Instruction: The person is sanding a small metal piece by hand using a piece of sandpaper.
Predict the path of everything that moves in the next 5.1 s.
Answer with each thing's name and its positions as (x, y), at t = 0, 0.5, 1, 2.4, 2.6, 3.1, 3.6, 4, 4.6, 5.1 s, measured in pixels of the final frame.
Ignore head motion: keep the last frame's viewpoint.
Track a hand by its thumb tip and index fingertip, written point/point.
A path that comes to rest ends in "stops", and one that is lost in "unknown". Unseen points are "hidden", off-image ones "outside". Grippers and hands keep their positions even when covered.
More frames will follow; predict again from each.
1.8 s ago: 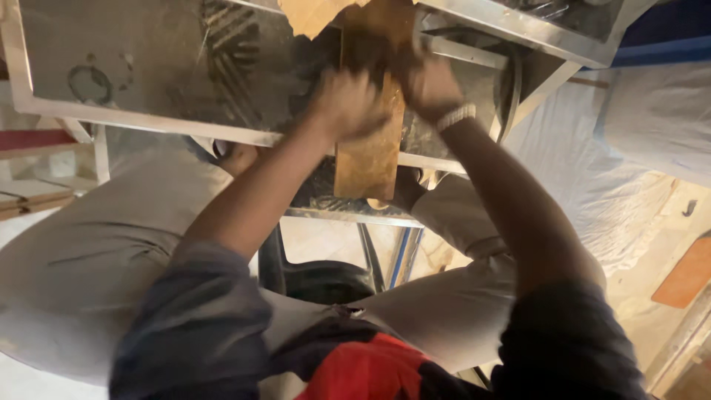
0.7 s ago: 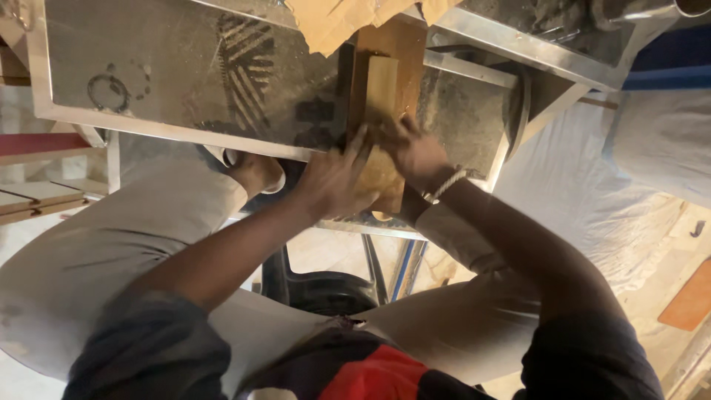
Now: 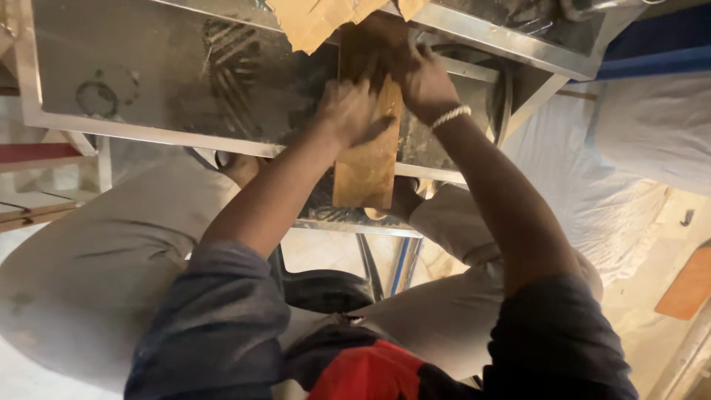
small flat metal blade: (389, 62) (437, 179) (506, 190) (505, 181) (510, 183) (512, 179) (480, 187) (489, 183) (488, 182) (505, 179)
left hand: (396, 118)/(371, 74) (432, 181)/(425, 125) (509, 222)/(534, 167) (510, 166)/(504, 155) (498, 162)/(500, 152) (507, 164)/(504, 143) (501, 165)/(499, 148) (483, 166)/(484, 152) (492, 169)/(482, 156) (483, 184)/(492, 145)
right hand: (402, 77)/(403, 75) (444, 183)/(430, 171) (521, 207)/(496, 187) (518, 194)/(496, 177) (528, 195)/(506, 175) (517, 195)/(503, 171) (479, 196)/(467, 178) (493, 196)/(480, 177) (491, 192)/(481, 178) (504, 201)/(496, 177)

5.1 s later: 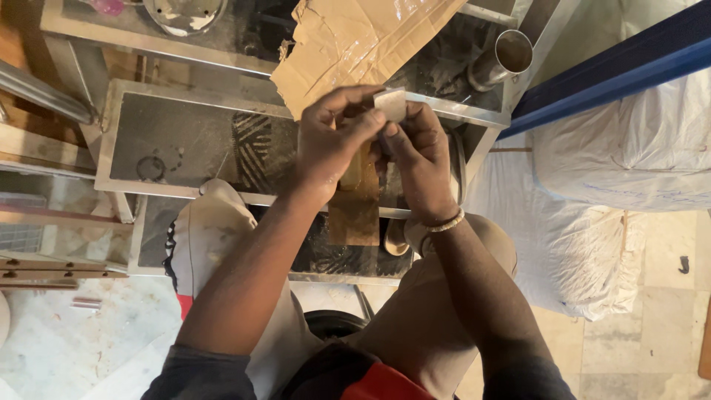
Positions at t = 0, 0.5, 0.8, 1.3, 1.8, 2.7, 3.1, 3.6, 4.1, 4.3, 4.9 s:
small flat metal blade: (389, 112) (390, 114) (393, 114) (398, 115) (404, 112) (390, 112) (385, 114) (383, 123) (391, 116) (388, 117) (386, 120)
left hand: (376, 115)/(379, 97) (388, 122)/(388, 87) (392, 124)/(391, 85) (403, 134)/(398, 78) (409, 145)/(398, 77) (396, 129)/(392, 98) (390, 125)/(392, 97) (377, 108)/(380, 104) (381, 115)/(378, 101) stops
right hand: (390, 123)/(384, 112) (387, 126)/(383, 119) (392, 125)/(385, 118) (404, 127)/(392, 119) (410, 120)/(398, 116) (392, 127)/(386, 121) (385, 130)/(380, 124) (375, 137)/(376, 124) (387, 129)/(385, 117) (379, 137)/(381, 121) (372, 143)/(373, 132)

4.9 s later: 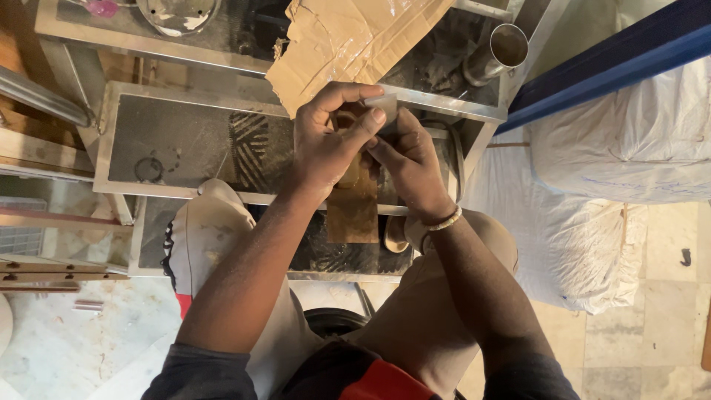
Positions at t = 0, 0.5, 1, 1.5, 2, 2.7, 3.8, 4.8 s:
small flat metal blade: (383, 114) (381, 116) (389, 113) (383, 119) (381, 118) (369, 117) (379, 119) (386, 117)
left hand: (379, 114)/(377, 96) (367, 101)/(373, 97) (365, 107)/(371, 95) (376, 108)/(370, 106) (371, 103)/(368, 101) (387, 123)/(361, 90) (365, 111)/(347, 79) (369, 102)/(351, 80)
right hand: (369, 138)/(370, 127) (370, 135)/(371, 124) (378, 132)/(375, 118) (365, 136)/(367, 125) (377, 154)/(371, 123) (440, 108)/(357, 119) (442, 105)/(368, 108) (443, 104)/(375, 106)

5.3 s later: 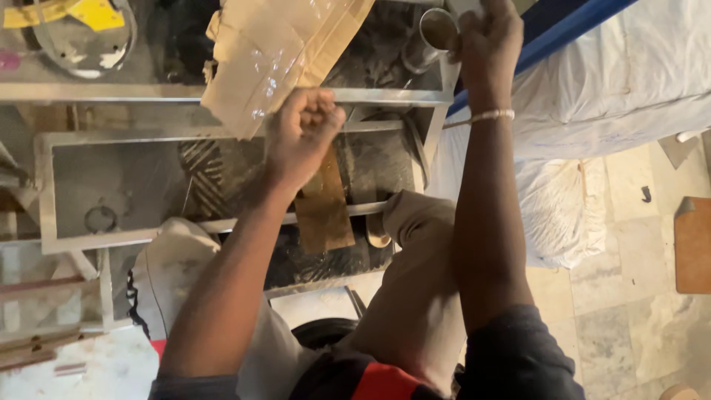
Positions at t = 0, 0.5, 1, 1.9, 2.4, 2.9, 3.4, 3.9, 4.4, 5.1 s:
small flat metal blade: (467, 11) hidden hidden (338, 115) (324, 144) (315, 159) (314, 164) (314, 170) (316, 170) (316, 148)
left hand: (342, 111)/(332, 97) (363, 126)/(355, 108) (356, 130)/(348, 113) (303, 128)/(295, 114) (290, 126)/(283, 114) (304, 184)/(300, 158) (315, 201)/(308, 171) (318, 208)/(306, 179) (315, 208)/(306, 192) (320, 183)/(307, 174)
right hand: (467, 15)/(465, 3) (447, 30)/(439, 12) (449, 31)/(446, 22) (361, 103)/(362, 96) (332, 147)/(327, 138) (326, 158)/(324, 155) (321, 168)/(314, 163) (327, 175)/(308, 169) (329, 183)/(314, 175) (322, 158)/(319, 151)

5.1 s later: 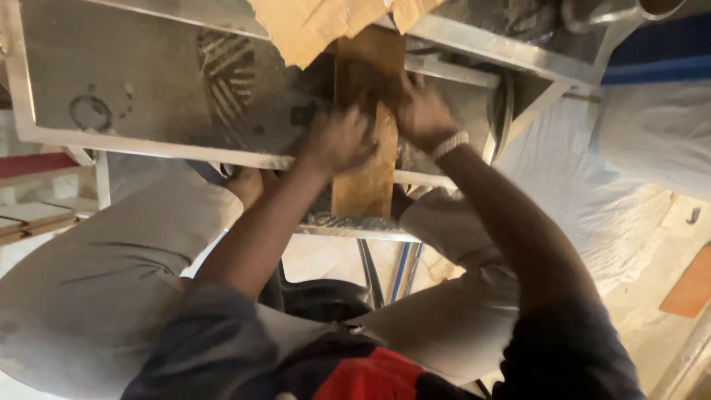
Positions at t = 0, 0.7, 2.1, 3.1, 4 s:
small flat metal blade: (382, 89) (389, 99) (380, 61) (381, 52) (371, 47)
left hand: (376, 143)/(360, 121) (382, 160)/(364, 133) (367, 129)/(353, 101) (374, 119)/(358, 96) (366, 110)/(344, 95)
right hand: (386, 106)/(383, 92) (395, 114)/(382, 86) (396, 82)/(378, 67) (395, 70)/(379, 48) (383, 67)/(374, 54)

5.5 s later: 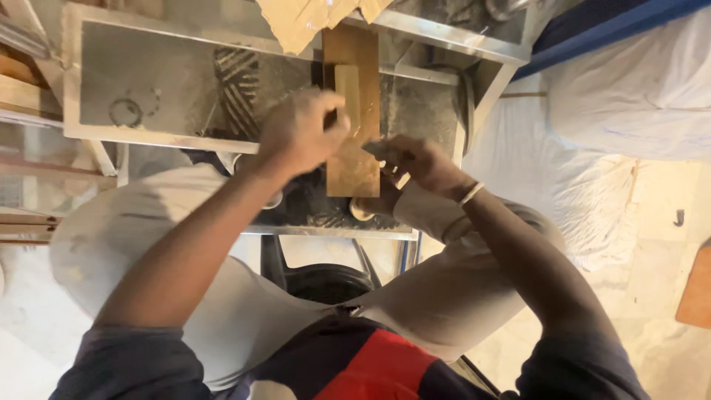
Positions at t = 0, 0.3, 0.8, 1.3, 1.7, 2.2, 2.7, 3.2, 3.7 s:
small flat metal blade: (378, 149) (400, 134) (448, 118) (435, 112) (429, 106) (422, 104) (414, 115) (432, 110) (420, 112)
left hand: (346, 122)/(340, 110) (392, 91)/(385, 97) (445, 104)/(446, 96) (428, 128)/(431, 90) (428, 123)/(437, 81) (422, 123)/(433, 74) (421, 95)/(421, 93) (413, 92)/(413, 93) (421, 122)/(435, 86)
right hand: (390, 161)/(376, 147) (416, 137)/(398, 129) (460, 125)/(442, 112) (447, 125)/(430, 115) (441, 120)/(425, 114) (432, 118)/(417, 112) (424, 124)/(409, 115) (443, 117)/(426, 109) (428, 124)/(416, 119)

